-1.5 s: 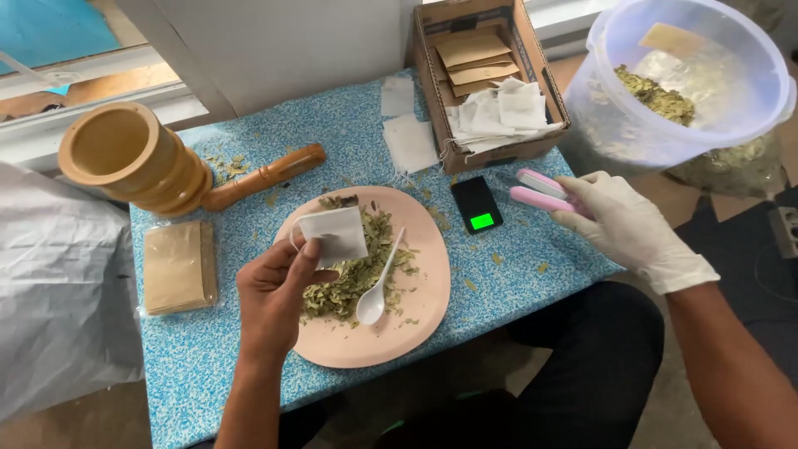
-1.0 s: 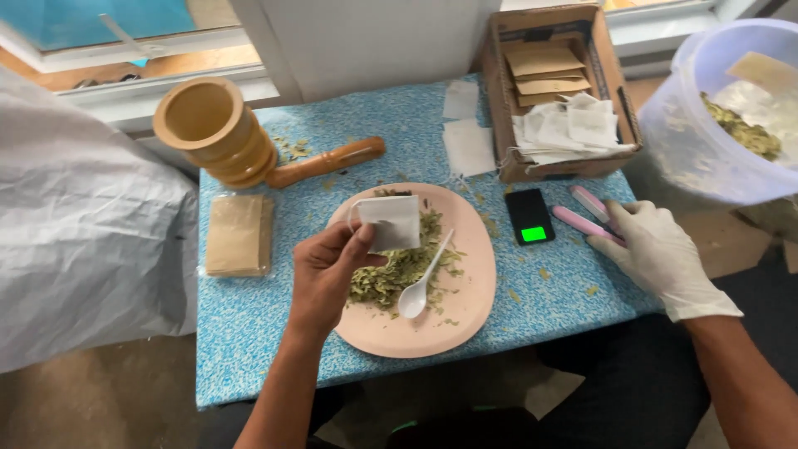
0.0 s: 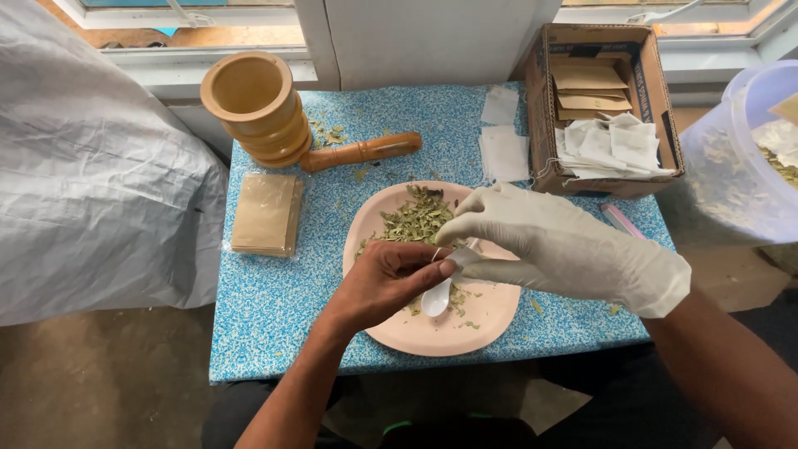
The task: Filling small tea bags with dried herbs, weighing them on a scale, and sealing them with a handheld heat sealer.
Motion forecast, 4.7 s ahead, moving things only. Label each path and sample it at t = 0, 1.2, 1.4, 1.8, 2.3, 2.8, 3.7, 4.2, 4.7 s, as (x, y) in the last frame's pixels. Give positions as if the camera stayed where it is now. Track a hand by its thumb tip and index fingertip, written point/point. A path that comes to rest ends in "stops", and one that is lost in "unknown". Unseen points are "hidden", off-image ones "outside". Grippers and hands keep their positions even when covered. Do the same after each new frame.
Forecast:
white tea bag: (461, 257) (458, 249) (468, 246) (641, 101) hidden hidden hidden hidden hidden
left hand: (452, 268)/(461, 260) (448, 260)/(455, 245) (455, 263)/(457, 227) (399, 230)/(406, 196) (369, 210)/(376, 186) (353, 198)/(360, 174) (363, 199)/(371, 178) (371, 204)/(378, 181) (374, 210)/(382, 187)
right hand: (458, 272)/(440, 244) (460, 256)/(457, 245) (469, 242)/(466, 234) (648, 89)/(658, 91) (624, 132)/(652, 152) (500, 159)/(511, 164) (503, 177)/(510, 162) (499, 172)/(508, 162) (511, 165)/(516, 155)

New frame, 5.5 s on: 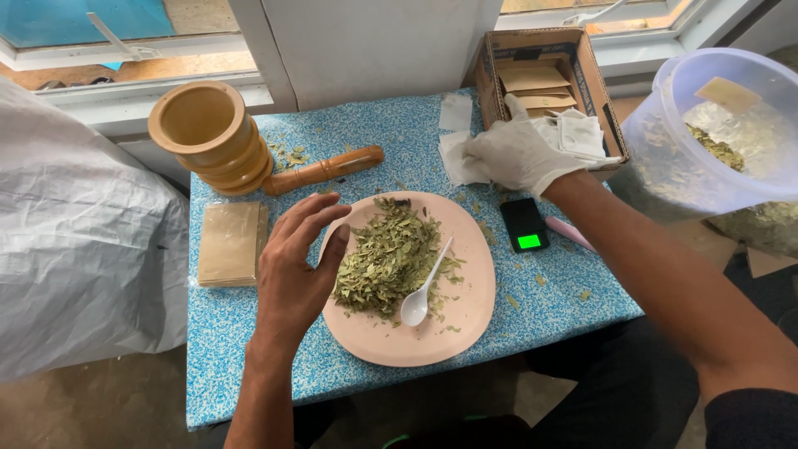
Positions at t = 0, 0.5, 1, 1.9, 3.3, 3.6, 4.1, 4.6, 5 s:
white tea bag: (464, 158) (462, 142) (409, 248) (420, 247) (415, 259) (382, 241) (362, 248) (350, 250) (349, 255)
white plastic spoon: (424, 291) (424, 291) (424, 291) (424, 291) (424, 291) (424, 291) (423, 296) (449, 285) (453, 306)
left hand: (345, 228)/(349, 205) (359, 235)/(361, 212) (413, 273)/(409, 249) (408, 255)/(411, 233) (426, 278)/(421, 238) (399, 268)/(387, 223) (374, 265)/(368, 220) (361, 269)/(356, 223) (359, 273)/(356, 229)
right hand: (475, 164)/(474, 157) (462, 148)/(441, 105) (409, 262)/(387, 177) (443, 258)/(435, 236) (436, 260)/(411, 252) (455, 240)/(430, 235) (434, 274)/(436, 274) (472, 264)/(478, 268) (477, 286)/(466, 282)

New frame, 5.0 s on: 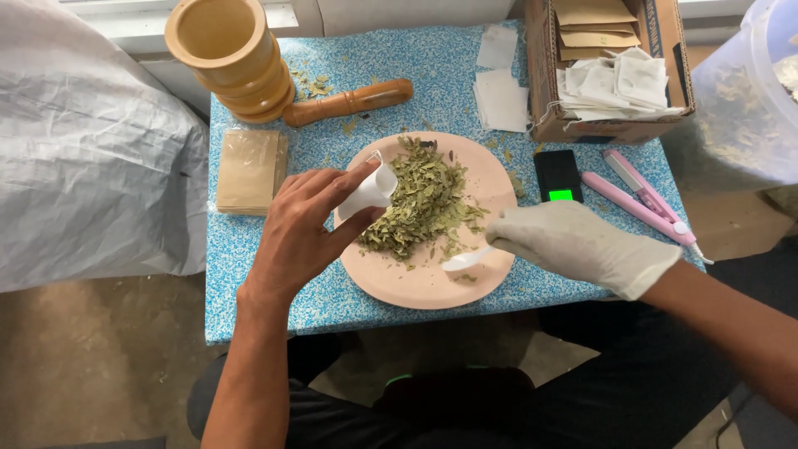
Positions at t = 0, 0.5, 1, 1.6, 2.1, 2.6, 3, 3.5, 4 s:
white tea bag: (368, 191) (363, 198) (374, 204) (400, 219) (414, 214) (408, 217) (401, 218) (357, 178) (358, 181)
white plastic spoon: (471, 257) (452, 218) (460, 213) (484, 189) (471, 194) (448, 192) (432, 181) (457, 276) (422, 250)
left hand: (378, 212)/(377, 163) (370, 219)/(371, 169) (382, 228)/(384, 179) (404, 241)/(411, 195) (416, 234)/(423, 181) (417, 236)/(419, 194) (418, 231)/(400, 210) (377, 200)/(359, 158) (381, 202)/(361, 159)
right hand: (499, 240)/(487, 234) (471, 218)/(459, 214) (480, 215)/(467, 209) (515, 182)/(496, 184) (514, 184)/(502, 194) (525, 161)/(499, 187) (505, 156)/(482, 171) (483, 272)/(475, 266) (438, 260)/(432, 242)

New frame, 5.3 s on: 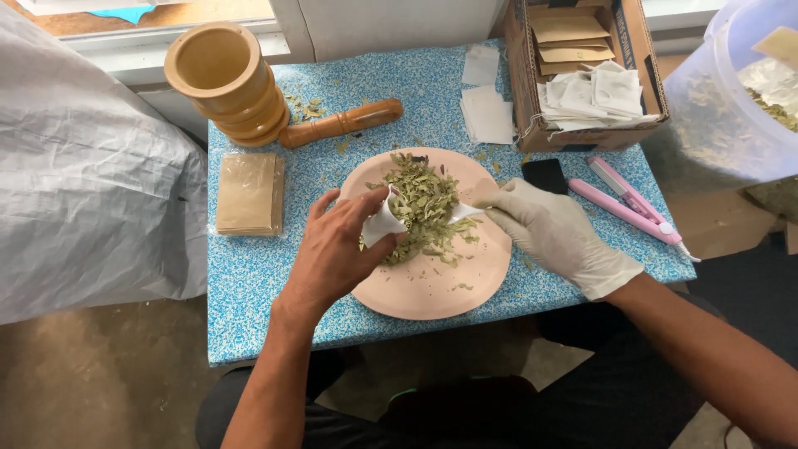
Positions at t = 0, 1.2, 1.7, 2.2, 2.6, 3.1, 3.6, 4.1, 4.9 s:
white tea bag: (382, 221) (409, 224) (409, 223) (412, 222) (421, 217) (421, 212) (420, 212) (425, 214) (415, 203)
white plastic spoon: (464, 212) (453, 187) (443, 190) (493, 154) (507, 129) (485, 150) (458, 169) (469, 161) (507, 132)
left hand: (396, 243)/(389, 192) (424, 241)/(408, 197) (428, 236)/(408, 201) (431, 233)/(412, 195) (440, 232)/(421, 189) (443, 230)/(427, 191) (442, 230)/(420, 190) (447, 232)/(427, 194) (426, 227)/(415, 181)
right hand: (488, 209)/(475, 203) (488, 186)/(464, 183) (499, 191)/(459, 169) (496, 165)/(487, 157) (490, 151)/(492, 136) (474, 173)/(477, 152) (451, 190)/(448, 173) (464, 185)/(459, 160) (497, 148)/(501, 130)

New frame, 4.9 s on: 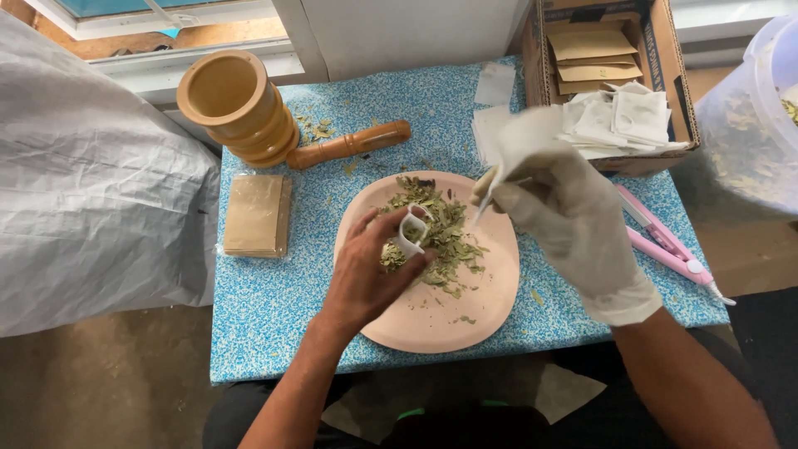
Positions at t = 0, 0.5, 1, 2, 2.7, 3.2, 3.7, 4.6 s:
white tea bag: (413, 233) (380, 215) (423, 241) (417, 234) (446, 225) (418, 215) (430, 199) (438, 218)
white plastic spoon: (503, 172) (453, 272) (459, 291) stops
left hand: (424, 258)/(414, 211) (411, 239)/(393, 193) (441, 269)/(427, 219) (436, 259)/(420, 212) (427, 242)/(423, 220) (396, 220)/(395, 209) (413, 232)/(405, 226) (426, 240)/(408, 192)
right hand: (489, 191)/(496, 170) (475, 273)/(477, 266) (443, 251)/(422, 227) (434, 257)/(447, 234) (463, 213)/(452, 199) (445, 219)/(440, 208) (457, 205)/(449, 198) (425, 225)/(421, 219)

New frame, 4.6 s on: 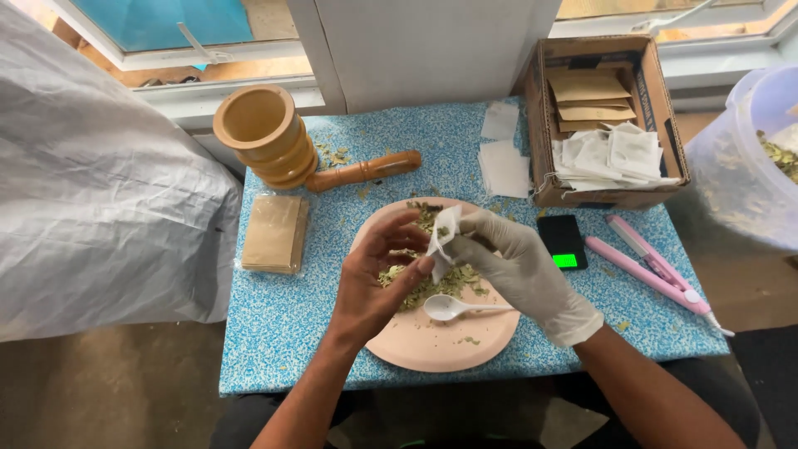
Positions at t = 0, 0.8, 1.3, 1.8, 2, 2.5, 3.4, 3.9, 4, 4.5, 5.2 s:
white tea bag: (444, 239) (427, 261) (443, 289) (448, 290) (444, 290) (418, 258) (424, 245) (435, 235) (431, 234) (452, 250) (545, 227)
left hand: (432, 260)/(416, 215) (428, 267)/(416, 262) (440, 293)/(426, 287) (449, 300)/(435, 291) (447, 297)/(434, 285) (415, 263)/(408, 258) (410, 244)/(410, 236) (416, 243)/(413, 230) (411, 241)/(409, 231) (439, 259)/(435, 242) (341, 217)/(324, 181)
right hand: (431, 245)/(428, 240) (445, 253)/(436, 243) (447, 282)/(430, 263) (456, 271)/(452, 263) (458, 273)/(443, 266) (459, 265)/(458, 247) (446, 244)/(457, 206) (446, 266)/(459, 210) (447, 263)/(463, 217) (479, 260)/(475, 248) (560, 239)/(568, 227)

